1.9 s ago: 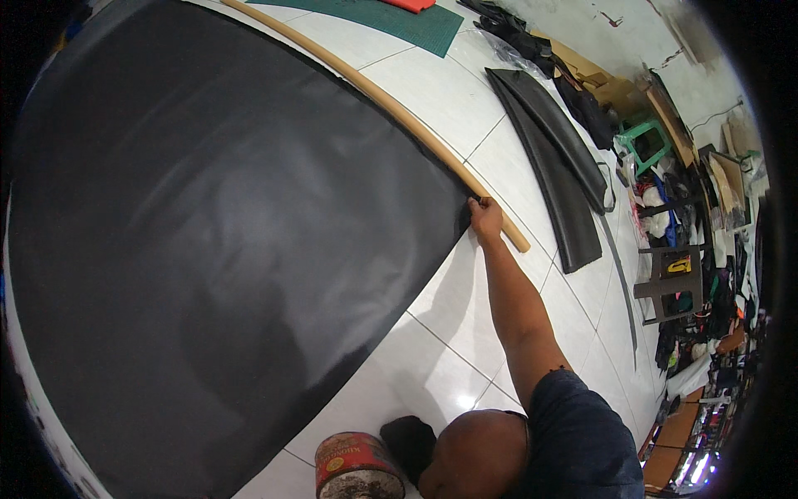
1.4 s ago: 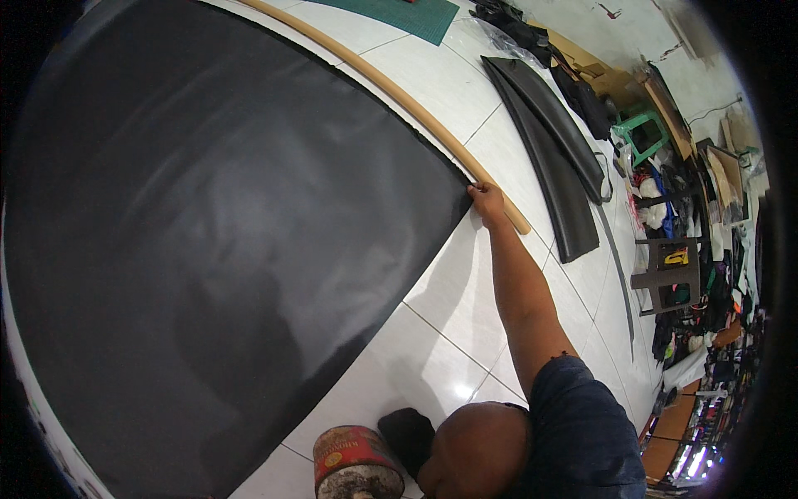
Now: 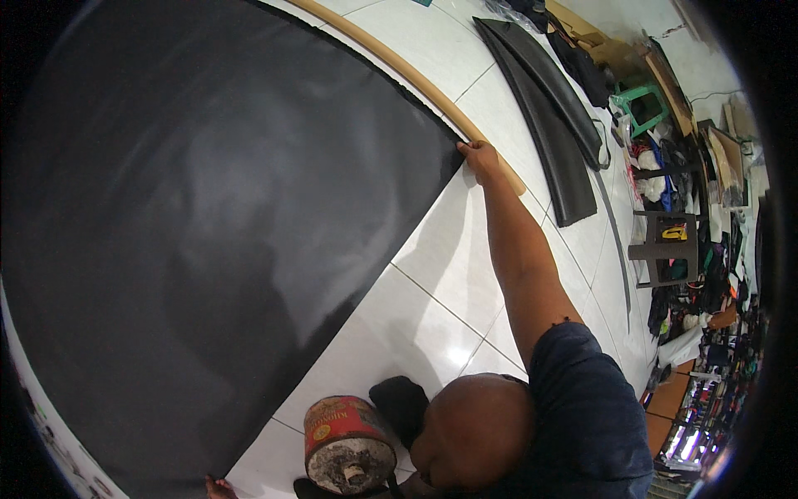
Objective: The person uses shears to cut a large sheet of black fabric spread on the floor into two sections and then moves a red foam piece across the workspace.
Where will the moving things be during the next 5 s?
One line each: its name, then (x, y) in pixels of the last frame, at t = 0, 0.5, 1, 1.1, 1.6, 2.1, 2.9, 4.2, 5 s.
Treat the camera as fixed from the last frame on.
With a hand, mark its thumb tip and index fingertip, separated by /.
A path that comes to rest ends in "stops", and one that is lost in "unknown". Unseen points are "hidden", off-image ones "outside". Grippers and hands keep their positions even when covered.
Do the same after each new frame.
large black fabric sheet: (181, 125) (175, 153) (125, 267) (118, 278) (106, 317) (90, 345) (95, 354) (111, 231) (57, 253)
red tin can weight: (348, 445) (348, 445) (348, 445) (348, 445) (348, 445) (348, 445) (348, 445) (348, 445) (340, 480)
left hand: (205, 475)/(210, 477) (211, 479)/(214, 476) (211, 474)/(218, 479) (212, 469)/(219, 475) (213, 463)/(220, 469) outside/(175, 498) (187, 498)/outside (236, 457)/(227, 449) (240, 459)/(225, 444)
right hand: (455, 144)/(463, 151) (460, 139)/(469, 143) (334, 344)/(319, 334) (339, 340)/(323, 332) (340, 328)/(328, 321) (348, 315)/(333, 308) (351, 320)/(338, 311) (335, 339)/(321, 333) (357, 468)/(352, 458)

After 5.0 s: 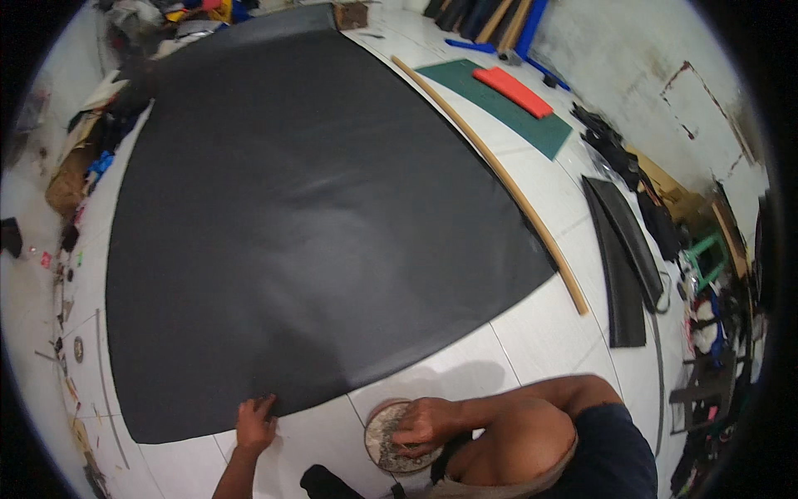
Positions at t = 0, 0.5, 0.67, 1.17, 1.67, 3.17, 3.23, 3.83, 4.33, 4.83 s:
red tin can weight: (399, 435) (370, 349) (365, 330) (345, 290) (420, 245) hidden hidden hidden hidden hidden
folded red foam sheet: (514, 91) (514, 91) (514, 91) (514, 91) (514, 91) (514, 91) (514, 91) (514, 91) (505, 90) (505, 42)
left hand: (272, 422)/(272, 402) (283, 417)/(274, 397) (286, 416)/(271, 392) (288, 425)/(272, 393) (526, 327)/(476, 301) unknown
right hand: (404, 450)/(406, 437) (382, 360)/(400, 351) (381, 345)/(399, 336) (382, 359)/(396, 344) (623, 483)/(620, 480) (665, 175)/(664, 184) (647, 139)/(648, 147) (554, 80)/(554, 84) (553, 78)/(557, 80) (554, 86)/(559, 95)

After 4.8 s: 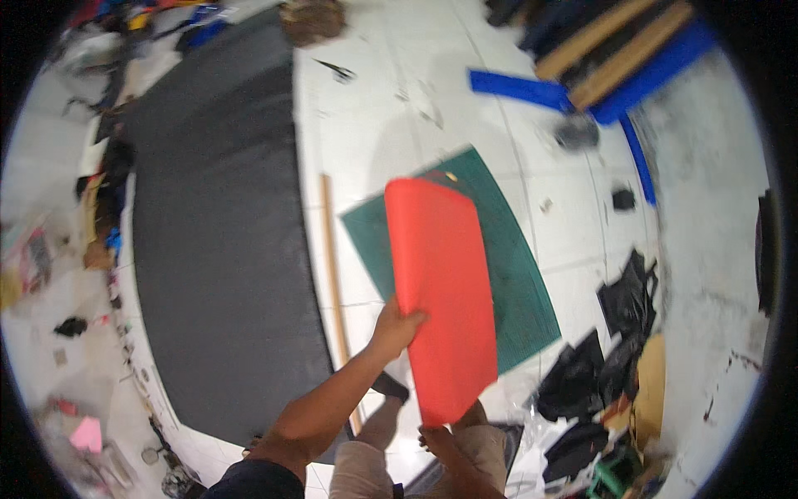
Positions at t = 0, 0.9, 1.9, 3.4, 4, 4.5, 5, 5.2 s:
folded red foam sheet: (441, 299) (126, 372) (99, 283) (83, 164) (92, 124) stops
left hand: (422, 313)/(417, 295) (90, 422)/(92, 406) (73, 307)/(80, 306) (58, 278)/(62, 280) (52, 237)/(57, 242) (84, 214)/(93, 212) (111, 206)/(118, 203) (104, 225)/(113, 222)
right hand: (420, 427)/(419, 433) (173, 325)/(184, 336) (66, 270)/(73, 262) (48, 159)/(50, 157) (74, 177)/(77, 176) (76, 205)/(81, 207) (77, 234)/(79, 230) (77, 252)/(81, 251)

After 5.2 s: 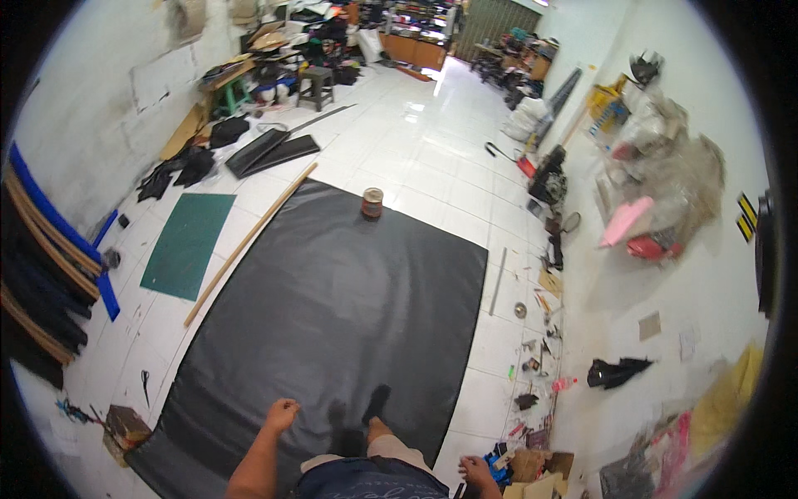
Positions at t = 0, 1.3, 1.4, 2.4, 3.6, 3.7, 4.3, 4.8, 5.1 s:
large black fabric sheet: (330, 343) (330, 343) (330, 343) (330, 343) (330, 343) (330, 343) (330, 343) (330, 343) (263, 350)
long cardboard tube: (247, 240) (247, 240) (247, 240) (247, 240) (247, 240) (247, 240) (247, 240) (246, 253) (249, 258)
left hand: (295, 407)/(292, 407) (164, 365)/(171, 369) (146, 325)/(150, 329) (140, 206)/(140, 207) (135, 253)/(140, 254) (133, 259)/(138, 260) (114, 271)/(116, 273) (209, 299)/(219, 298) (215, 308)/(226, 307)
right hand: (460, 460)/(461, 460) (322, 308)/(330, 308) (335, 299)/(346, 304) (216, 266)/(220, 276) (95, 323)/(96, 329) (100, 311)/(103, 319) (116, 312)/(119, 315) (178, 376)/(187, 381) (177, 378)/(186, 381)

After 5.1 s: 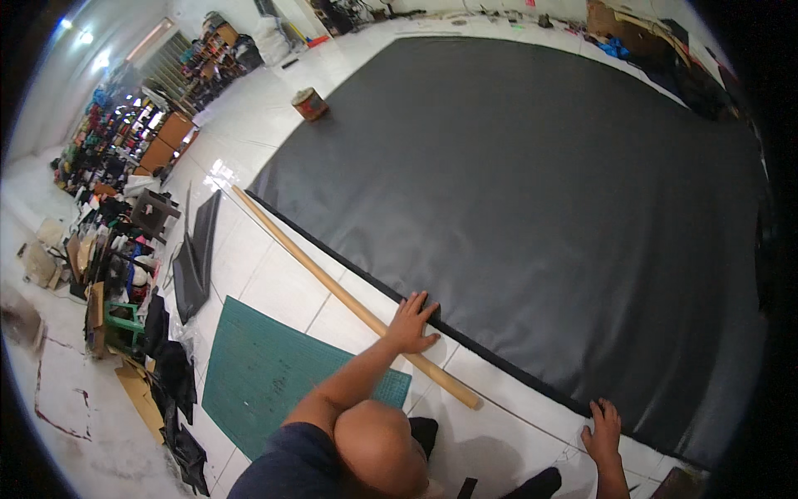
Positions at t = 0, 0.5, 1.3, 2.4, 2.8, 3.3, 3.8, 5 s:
large black fabric sheet: (530, 193) (595, 267) (522, 200) (530, 193) stops
long cardboard tube: (339, 293) (339, 293) (339, 293) (369, 234) (433, 242) (378, 281) (551, 205) (464, 190)
left hand: (437, 335)/(437, 304) (429, 316)/(417, 287) unknown
right hand: (590, 434)/(599, 408) (604, 425)/(605, 420) (588, 424)/(597, 404) (545, 399)/(559, 363) (559, 401)/(565, 375) (541, 406)/(543, 381) (611, 384)/(624, 364) (563, 322)/(570, 297)

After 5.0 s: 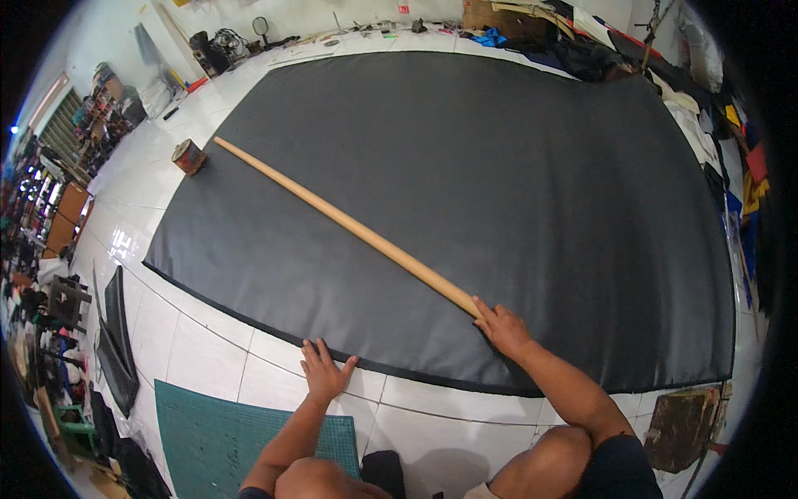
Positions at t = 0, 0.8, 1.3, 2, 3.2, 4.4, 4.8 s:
large black fabric sheet: (443, 200) (443, 200) (443, 200) (443, 200) (414, 216) (414, 231) (408, 236)
long cardboard tube: (343, 221) (579, 228) (416, 313) (296, 389) (252, 386) stops
left hand: (356, 360)/(316, 341) (343, 356)/(314, 337) (306, 374)/(295, 364) (267, 368)/(264, 378) (319, 340)/(299, 341) (318, 330)/(320, 333) (317, 337)/(321, 337)
right hand: (478, 322)/(478, 296) (595, 373)/(608, 355) (532, 372)/(525, 356) (491, 408)/(495, 377) (517, 405)/(528, 372) (532, 407)/(541, 376) (536, 401)/(543, 372)

